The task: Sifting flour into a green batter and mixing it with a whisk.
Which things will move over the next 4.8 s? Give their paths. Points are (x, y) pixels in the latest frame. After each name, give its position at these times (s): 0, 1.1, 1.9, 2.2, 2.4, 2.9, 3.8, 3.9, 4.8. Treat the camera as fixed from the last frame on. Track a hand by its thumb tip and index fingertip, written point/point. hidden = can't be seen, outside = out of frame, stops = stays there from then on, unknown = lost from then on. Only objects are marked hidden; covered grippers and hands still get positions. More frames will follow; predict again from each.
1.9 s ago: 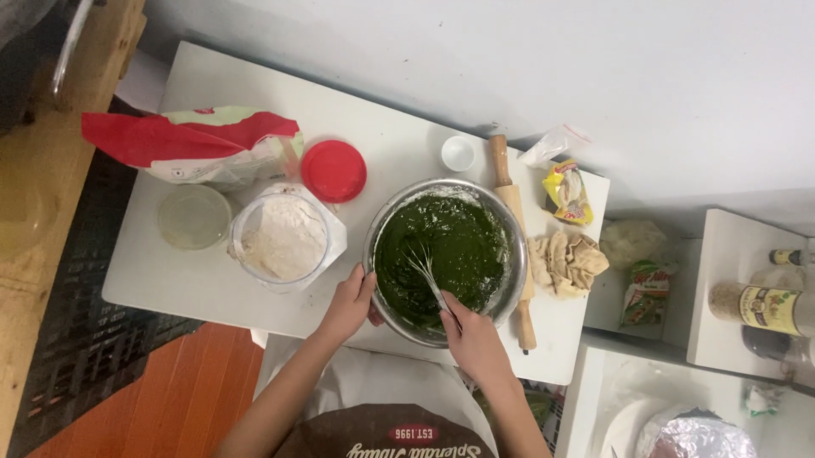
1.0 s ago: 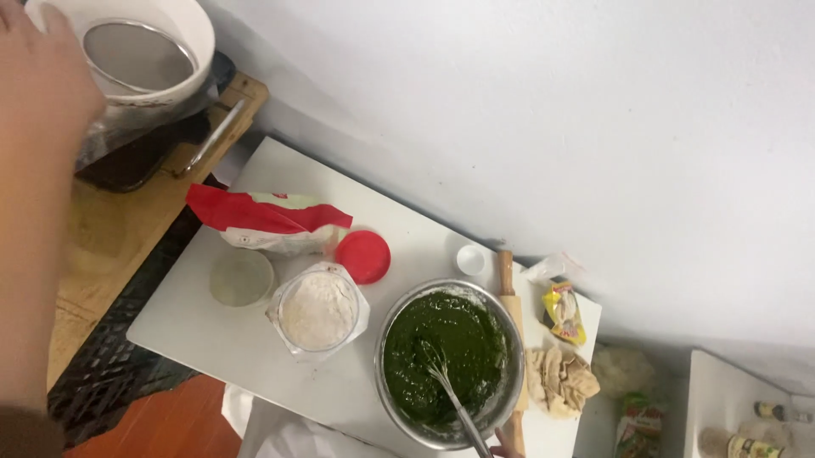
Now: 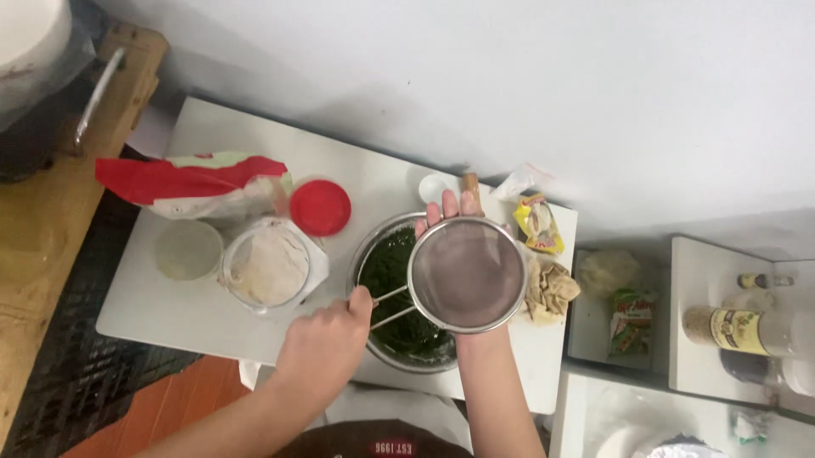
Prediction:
metal mesh sieve: (466, 275) (258, 171) (240, 180) (237, 191) (245, 191) (225, 186) (211, 178) (205, 177) (179, 187)
left hand: (364, 314)/(351, 316) (300, 278)/(282, 293) (259, 278)/(246, 287) (256, 282)/(242, 280) (253, 283)/(241, 283) (239, 273)/(232, 273) (230, 273)/(226, 271) stops
right hand: (503, 225)/(468, 193) (538, 243)/(498, 195) (520, 259)/(481, 224) (525, 281)/(487, 247) (519, 283)/(479, 250) (540, 301)/(507, 265) (625, 365)/(593, 320) (626, 365)/(594, 325) (567, 356)/(539, 329)

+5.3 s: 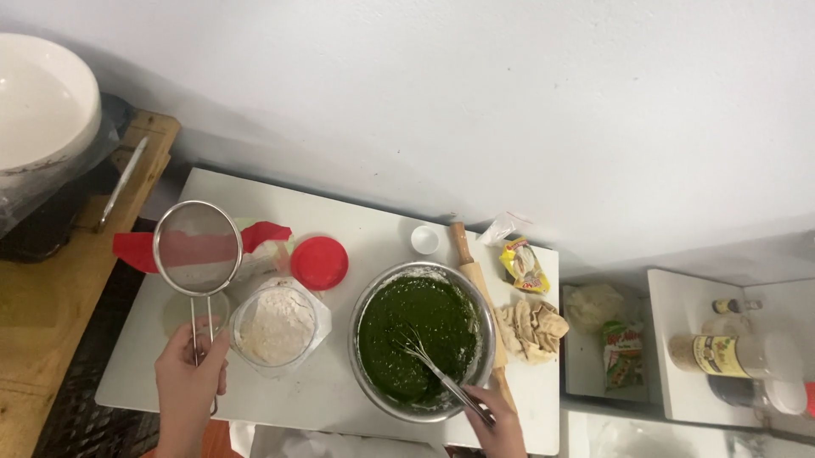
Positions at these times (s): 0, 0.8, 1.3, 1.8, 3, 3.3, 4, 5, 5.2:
metal wire whisk: (441, 375) (433, 363) (442, 375) (492, 340) (389, 315) (416, 352) (400, 289) (401, 298) (391, 281)
metal mesh sieve: (197, 248) (150, 232) (19, 73) hidden hidden hidden hidden hidden hidden
left hand: (227, 335)/(221, 324) (170, 336)/(131, 312) (19, 161)/(16, 169) (85, 290)/(71, 300) (358, 370)/(345, 342) (359, 366)/(347, 338) (366, 371)/(362, 343) (375, 386)/(372, 370) (374, 382)/(361, 349)
right hand: (467, 407)/(468, 386) (468, 401)/(467, 374) (465, 402)/(465, 376) (486, 392)/(484, 369) (440, 378)/(434, 359) (499, 416)/(485, 395) (492, 357)/(488, 335) (451, 401)/(447, 382) (474, 410)/(466, 389)

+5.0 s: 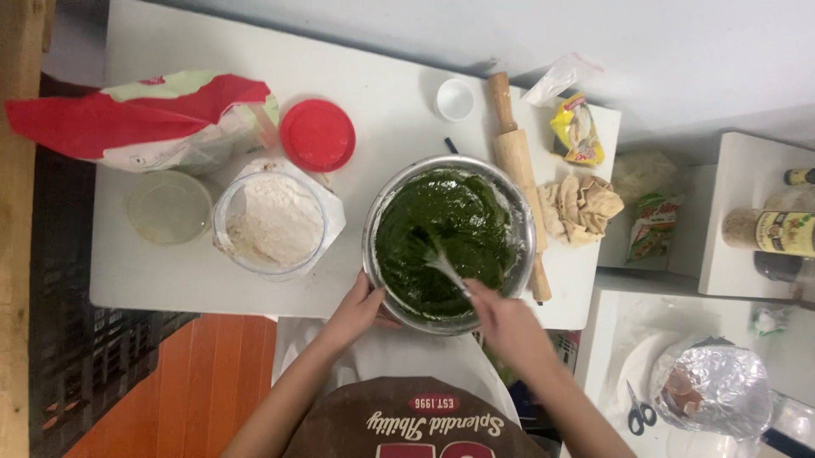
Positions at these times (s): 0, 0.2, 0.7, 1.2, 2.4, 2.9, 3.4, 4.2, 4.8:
metal wire whisk: (453, 275) (471, 287) (441, 255) (509, 245) (457, 328) (443, 312) (469, 313) (465, 307) (461, 285)
left hand: (385, 286)/(381, 265) (384, 283)/(367, 245) (389, 296)/(381, 256) (376, 263)/(380, 248) (375, 255)/(384, 243) (377, 262)/(384, 245) (376, 261)/(385, 247) (371, 253)/(377, 235) (297, 325)/(226, 295)
right hand: (472, 304)/(466, 281) (500, 318)/(491, 295) (503, 273)/(457, 244) (531, 258)/(521, 247) (476, 334)/(453, 323) (455, 343)/(453, 316) (486, 338)/(476, 322) (476, 331)/(471, 307) (480, 306)/(468, 281)

